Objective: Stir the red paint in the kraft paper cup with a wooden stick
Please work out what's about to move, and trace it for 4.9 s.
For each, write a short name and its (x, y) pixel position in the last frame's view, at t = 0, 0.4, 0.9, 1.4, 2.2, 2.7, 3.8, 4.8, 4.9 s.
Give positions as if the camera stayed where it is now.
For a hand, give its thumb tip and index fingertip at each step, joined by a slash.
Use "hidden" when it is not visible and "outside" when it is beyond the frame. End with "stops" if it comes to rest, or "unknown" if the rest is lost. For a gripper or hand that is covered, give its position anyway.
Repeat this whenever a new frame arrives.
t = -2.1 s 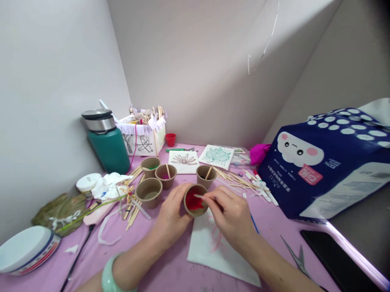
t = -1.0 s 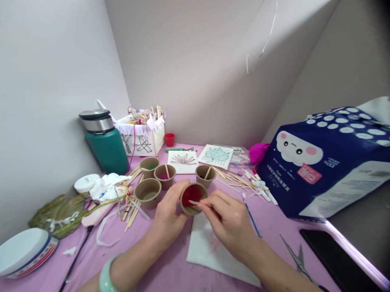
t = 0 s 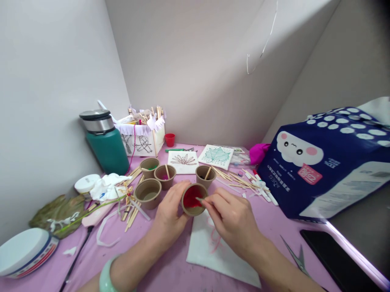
right hand: (208, 199)/(208, 206) (206, 200)/(204, 207) (207, 202)/(210, 213) (205, 201)/(204, 208) (208, 204)/(211, 216) (211, 203)/(215, 214) (208, 200)/(205, 206) (216, 201)/(205, 206) (214, 202)/(205, 206)

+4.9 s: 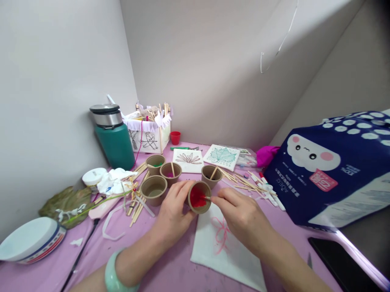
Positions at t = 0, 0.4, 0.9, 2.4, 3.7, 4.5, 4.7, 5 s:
right hand: (222, 202)/(212, 206) (220, 201)/(214, 206) (224, 203)/(215, 210) (223, 204)/(214, 206) (211, 204)/(203, 205) (220, 202)/(209, 205) (223, 202)/(213, 207) (216, 205)/(207, 208)

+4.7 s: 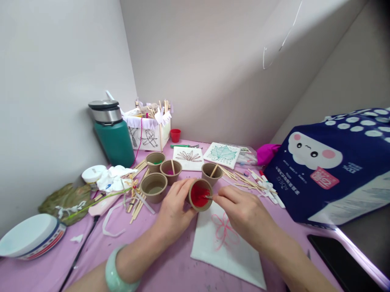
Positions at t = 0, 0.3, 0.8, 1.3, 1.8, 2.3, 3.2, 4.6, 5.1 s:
wooden stirring stick: (208, 196) (204, 198) (206, 195) (209, 193) (204, 203) stops
right hand: (224, 200)/(214, 204) (217, 202)/(208, 205) (221, 201)/(213, 207) (224, 199)/(213, 202) (218, 202)/(209, 206) (218, 202)/(209, 204) (215, 205)/(213, 214) (216, 201)/(213, 209) (217, 201)/(215, 210)

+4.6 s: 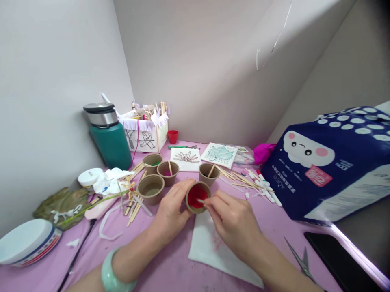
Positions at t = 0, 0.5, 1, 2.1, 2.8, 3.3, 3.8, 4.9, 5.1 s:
wooden stirring stick: (201, 201) (202, 203) (206, 193) (199, 208) (199, 202) (203, 195) (203, 197) (207, 195) (208, 196)
left hand: (196, 203)/(198, 183) (197, 204)/(198, 183) (197, 205)/(200, 185) (196, 204)/(199, 184) (198, 206)/(201, 186) (199, 206)/(200, 184) (200, 210)/(202, 185) (195, 205)/(199, 183) (193, 204)/(200, 184)
right hand: (212, 201)/(210, 209) (213, 201)/(211, 210) (215, 198)/(213, 208) (213, 209)/(211, 222) (210, 202)/(208, 211) (211, 200)/(211, 209) (212, 200)/(210, 208) (215, 196)/(215, 202) (217, 197)/(218, 205)

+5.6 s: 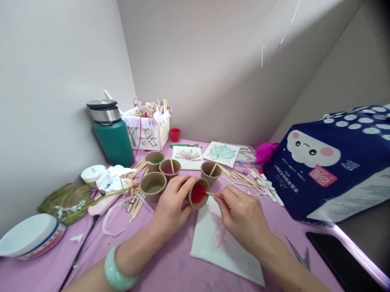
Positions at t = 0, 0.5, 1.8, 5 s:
wooden stirring stick: (208, 193) (206, 197) (201, 191) (190, 186)
left hand: (188, 198)/(198, 178) (193, 199)/(198, 179) (199, 209)/(197, 185) unknown
right hand: (218, 197)/(218, 205) (217, 198)/(217, 205) (212, 190)/(202, 186) (240, 143)/(239, 141)

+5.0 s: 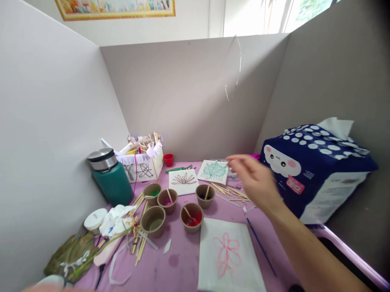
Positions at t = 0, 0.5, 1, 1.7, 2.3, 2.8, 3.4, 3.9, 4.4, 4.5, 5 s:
kraft paper cup of red paint: (191, 217) (191, 217) (191, 217) (191, 217) (191, 217) (191, 217) (191, 217) (191, 217) (192, 218) (192, 218) (193, 190)
wooden stirring stick: (188, 214) (188, 214) (188, 214) (188, 214) (188, 214) (188, 214) (188, 214) (188, 214) (188, 214) (188, 214) (191, 187)
white square with brown flower drawing: (183, 181) (184, 181) (187, 179) (190, 156) (188, 157) stops
white square with green leaf drawing: (213, 171) (213, 171) (213, 166) (214, 151) (208, 153) stops
kraft paper cup of magenta paint: (168, 200) (168, 200) (168, 200) (168, 200) (168, 200) (168, 200) (173, 193) (170, 175) stops
kraft paper cup of dark paint: (205, 195) (205, 195) (205, 195) (205, 195) (205, 195) (205, 195) (202, 192) (189, 176) stops
kraft paper cup of green paint: (152, 194) (152, 194) (152, 194) (152, 194) (152, 194) (152, 194) (152, 194) (152, 194) (152, 195) (152, 195) (160, 183)
right hand: (222, 170)/(222, 166) (222, 174)/(225, 182) (222, 175)/(223, 177) (225, 159)/(223, 158) (217, 158)/(219, 157) (206, 204)/(203, 178) (200, 199)/(197, 175) (184, 178)/(191, 162) (197, 206)/(200, 215) (197, 206)/(201, 218) (200, 182)/(202, 192)

